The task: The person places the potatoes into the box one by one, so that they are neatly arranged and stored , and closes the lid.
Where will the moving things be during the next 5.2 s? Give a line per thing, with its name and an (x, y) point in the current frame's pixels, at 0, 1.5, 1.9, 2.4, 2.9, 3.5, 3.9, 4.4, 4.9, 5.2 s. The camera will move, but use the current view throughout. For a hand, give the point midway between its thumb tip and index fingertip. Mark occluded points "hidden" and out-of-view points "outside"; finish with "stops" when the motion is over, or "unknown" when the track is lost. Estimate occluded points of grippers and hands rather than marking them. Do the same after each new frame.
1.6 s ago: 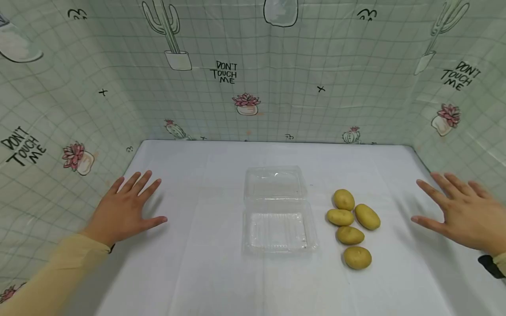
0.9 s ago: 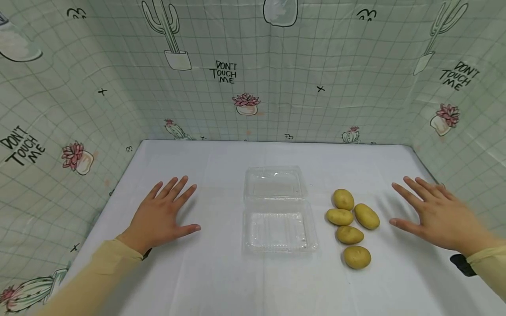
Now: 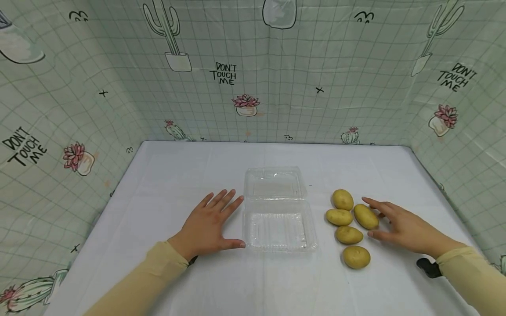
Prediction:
long yellow potato: (366, 217) (366, 217) (369, 213) (332, 200) (286, 209) (272, 219) (266, 221) stops
right hand: (364, 215) (361, 217) (365, 213) (329, 202) (285, 211) (270, 220) stops

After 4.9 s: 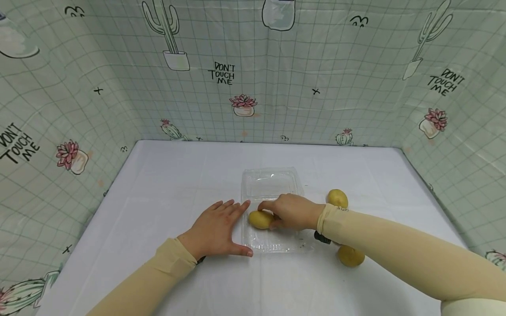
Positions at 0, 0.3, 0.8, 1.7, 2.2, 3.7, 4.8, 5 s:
right hand: (266, 220) (267, 220) (266, 219) (266, 217) (264, 216) (263, 214) (271, 214) (288, 206)

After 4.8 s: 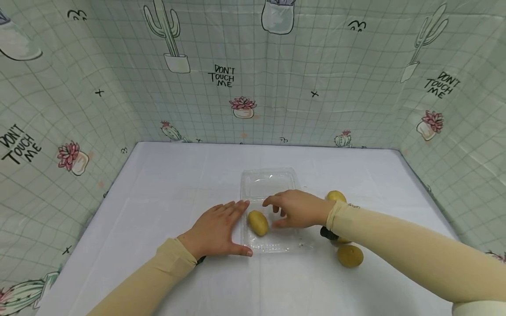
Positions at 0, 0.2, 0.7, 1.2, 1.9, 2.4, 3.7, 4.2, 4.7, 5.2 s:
round yellow potato: (336, 197) (336, 197) (336, 197) (336, 197) (336, 197) (336, 197) (342, 195) (344, 191) (330, 190) (307, 201)
right hand: (270, 215) (287, 207) (342, 204) (351, 207) (342, 197) (339, 200) (343, 195) (345, 191) (331, 191) (310, 200)

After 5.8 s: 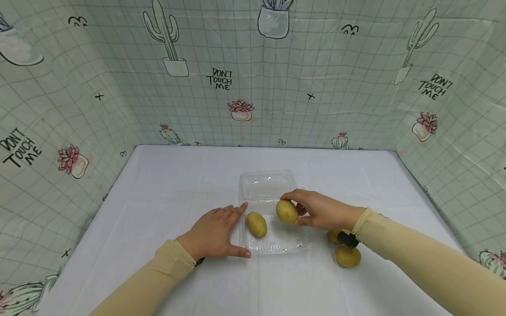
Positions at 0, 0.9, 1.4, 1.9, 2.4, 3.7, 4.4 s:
round yellow potato: (287, 212) (276, 223) stops
right hand: (289, 211) (278, 221) (277, 221) (277, 222) (277, 222) (333, 203) (334, 213)

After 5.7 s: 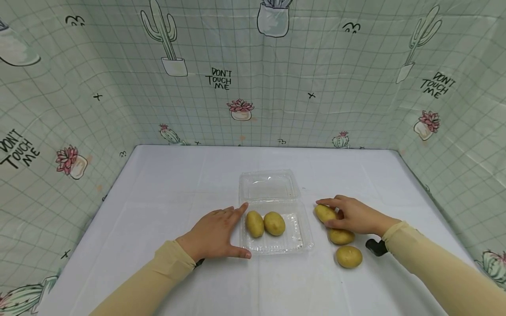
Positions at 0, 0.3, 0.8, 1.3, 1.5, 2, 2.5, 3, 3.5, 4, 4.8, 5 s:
small oval yellow potato: (327, 214) (326, 215) (326, 214) (327, 214) (326, 210) (315, 205) (304, 210) (300, 212) (297, 214) (294, 219) stops
right hand: (321, 213) (321, 213) (321, 214) (322, 213) (323, 209) (310, 205) (300, 211) (295, 213) (292, 215) (292, 218) stops

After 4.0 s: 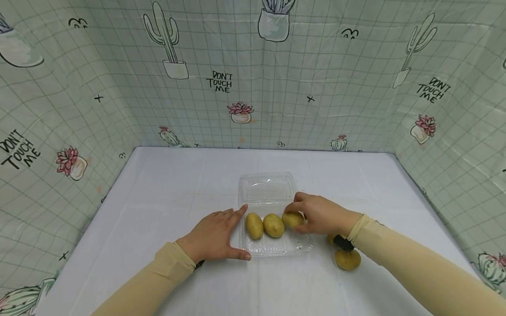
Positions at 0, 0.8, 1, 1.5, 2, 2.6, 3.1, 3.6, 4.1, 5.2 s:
right hand: (291, 219) (293, 221) (293, 221) (293, 218) (299, 211) (327, 217) (339, 226) (338, 231) (336, 234) (333, 234)

